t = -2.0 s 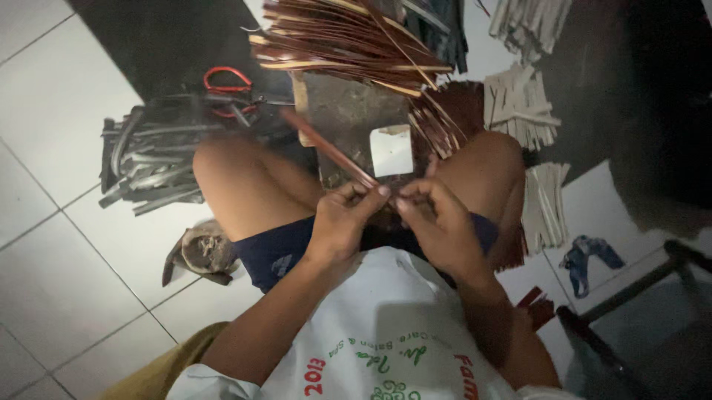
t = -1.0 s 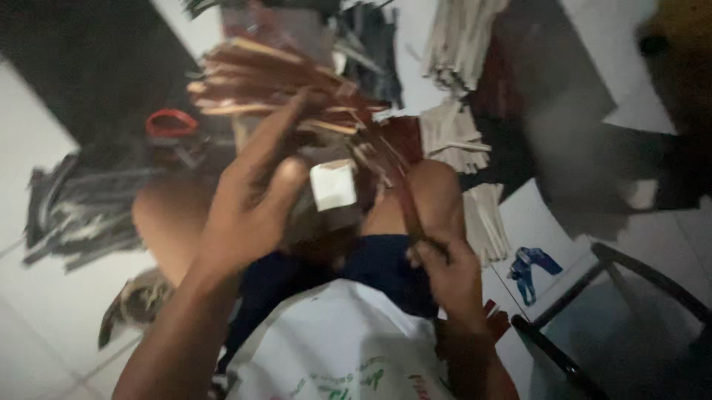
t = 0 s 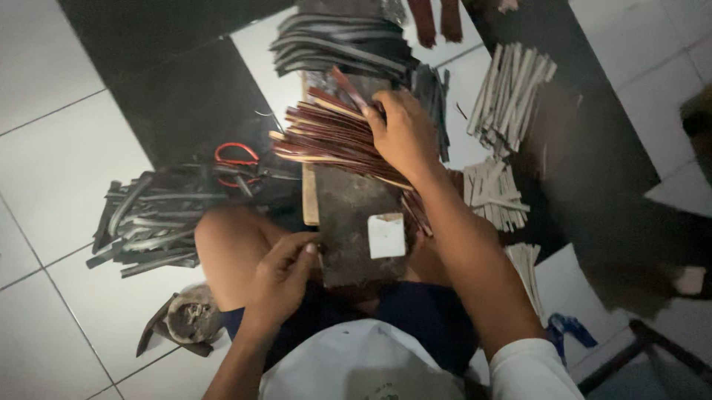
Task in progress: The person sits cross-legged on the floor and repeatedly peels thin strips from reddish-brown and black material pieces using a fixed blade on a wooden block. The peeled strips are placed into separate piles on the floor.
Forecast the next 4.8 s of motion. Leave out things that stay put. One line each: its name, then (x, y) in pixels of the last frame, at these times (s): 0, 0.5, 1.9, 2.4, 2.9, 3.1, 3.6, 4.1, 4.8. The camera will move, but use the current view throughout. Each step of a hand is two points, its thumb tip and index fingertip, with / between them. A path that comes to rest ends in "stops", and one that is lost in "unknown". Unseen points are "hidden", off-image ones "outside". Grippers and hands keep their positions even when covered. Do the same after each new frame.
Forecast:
black foam strip: (354, 51) (325, 35) (353, 252) (343, 240) (338, 236) (338, 235) (339, 233) hidden hidden
reddish-brown strip: hidden hidden (354, 62) (358, 238) (346, 228) (345, 228) (347, 229) (352, 240) (348, 225)
left hand: (311, 250)/(317, 239) (293, 234)/(299, 224) (332, 224)/(319, 213) (326, 221)/(311, 200) (312, 213)/(307, 202) (315, 209)/(308, 201) (322, 205)/(311, 199) (317, 214)/(325, 206) (314, 233)/(323, 206)
right hand: (365, 109)/(376, 97) (364, 46)/(363, 34) (346, 80)/(353, 77) (351, 226)/(353, 222) (344, 221)/(347, 220) (344, 221)/(346, 220) (347, 224)/(351, 223) (355, 237)/(365, 233) (347, 218)/(354, 210)

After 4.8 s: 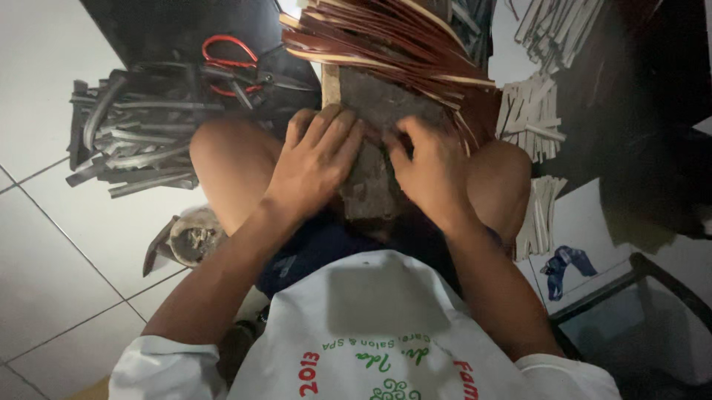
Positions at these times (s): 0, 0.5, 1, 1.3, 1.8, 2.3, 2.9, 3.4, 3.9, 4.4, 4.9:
reddish-brown strip: (387, 147) (400, 148) (402, 150) (403, 151) (391, 143) (394, 148) (378, 137) stops
left hand: (346, 155)/(358, 121) (355, 152)/(368, 123) (362, 160)/(379, 130) (372, 172)/(393, 142) (370, 161)/(388, 131) (372, 164)/(389, 134) (388, 191)/(409, 164) (394, 191)/(413, 171) (392, 198)/(424, 181) (396, 203)/(422, 185) (386, 205)/(419, 184)
right hand: (385, 138)/(394, 128) (416, 159)/(421, 150) (418, 162)/(427, 156) (418, 162)/(421, 151) (417, 167)/(422, 159) (425, 176)/(432, 173) (416, 172)/(425, 164) (435, 192)/(436, 188) (432, 193)/(437, 190) (451, 202)/(448, 188) (444, 204)/(448, 184)

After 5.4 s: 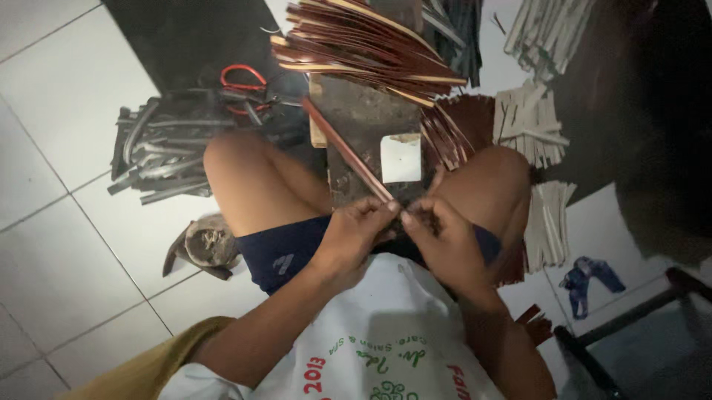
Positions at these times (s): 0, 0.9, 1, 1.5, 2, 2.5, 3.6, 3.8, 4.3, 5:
reddish-brown strip: (356, 161) (410, 196) (447, 171) (632, 65) hidden hidden hidden hidden hidden hidden
black foam strip: hidden hidden hidden hidden outside outside (379, 162) (376, 163) (358, 147) (355, 149)
reddish-brown strip: hidden hidden hidden hidden hidden hidden hidden (325, 27) (371, 146) (361, 143)
left hand: (394, 209)/(399, 209) (350, 120)/(363, 124) (341, 133)/(360, 115) (330, 176)/(338, 173) (314, 165)/(321, 160) (315, 146)/(321, 130) (340, 137)/(329, 123) (328, 132)/(324, 120) (332, 132)/(322, 120) (320, 124)/(316, 117)
right hand: (407, 219)/(409, 212) (455, 274)/(455, 269) (488, 254)/(488, 253) (604, 94)/(604, 97) outside outside (331, 58)/(321, 44) (354, 29)/(340, 20) (370, 144)/(368, 156) (363, 144)/(365, 162)

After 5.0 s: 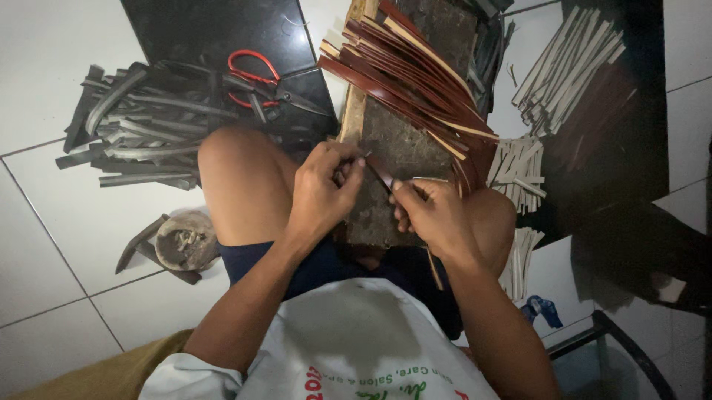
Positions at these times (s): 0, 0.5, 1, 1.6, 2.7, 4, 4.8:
reddish-brown strip: (395, 187) (395, 186) (392, 191) (399, 200) (401, 200) (388, 177) (387, 180)
left hand: (361, 162)/(358, 153) (368, 157)/(355, 155) (365, 161)/(368, 149) (365, 174)/(378, 167) (360, 197)/(382, 167) (375, 203)/(394, 180) (378, 210)/(398, 190)
right hand: (394, 185)/(390, 202) (394, 184)/(389, 199) (397, 192)/(401, 212) (402, 200)/(404, 218) (413, 213)/(420, 218) (408, 198)/(418, 194) (423, 219)/(427, 216)

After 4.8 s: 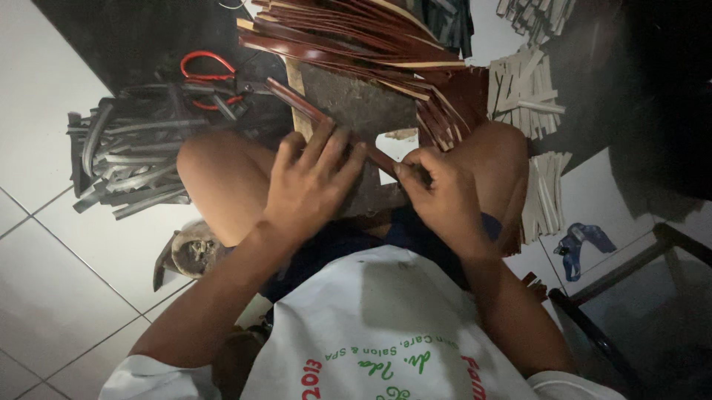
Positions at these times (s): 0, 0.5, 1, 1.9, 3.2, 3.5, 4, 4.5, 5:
reddish-brown strip: (347, 137) (341, 135) (344, 136) (349, 137) (470, 128) outside hidden hidden hidden
black foam strip: hidden hidden hidden hidden hidden hidden outside outside (362, 169)
left hand: (345, 171)/(359, 144) (369, 188)/(384, 162) (378, 195)/(402, 171) (371, 198)/(381, 170) (352, 89)/(366, 63) (361, 120)/(367, 108) (329, 152)/(330, 142) (325, 139)/(326, 123) (323, 136)/(311, 117)
right hand: (398, 168)/(404, 164) (412, 182)/(413, 168) (413, 186)/(414, 172) (405, 190)/(412, 171) (496, 214)/(497, 210) (641, 68)/(641, 62) outside outside (408, 179)/(407, 166)

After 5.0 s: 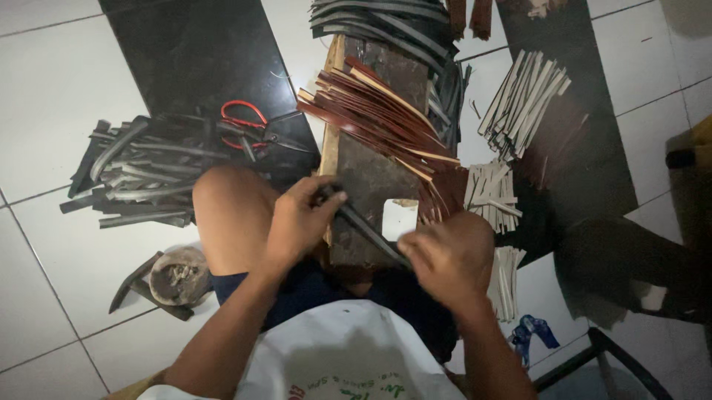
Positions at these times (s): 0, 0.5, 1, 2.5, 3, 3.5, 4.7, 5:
reddish-brown strip: hidden hidden (373, 122) (415, 179) (367, 215) (369, 215) (372, 228) (371, 228)
left hand: (342, 196)/(335, 179) (351, 200)/(343, 188) (347, 198)/(343, 182) (342, 194)/(339, 182) (336, 190)/(334, 180) (343, 185)/(335, 177) (338, 202)/(350, 191) (340, 226)/(354, 198)
right hand: (404, 245)/(404, 234) (384, 129)/(385, 129) (380, 123)/(381, 116) (424, 191)/(422, 181) (374, 215)/(374, 215) (370, 210)/(369, 212) (374, 228)/(381, 234) (373, 228)/(381, 234)

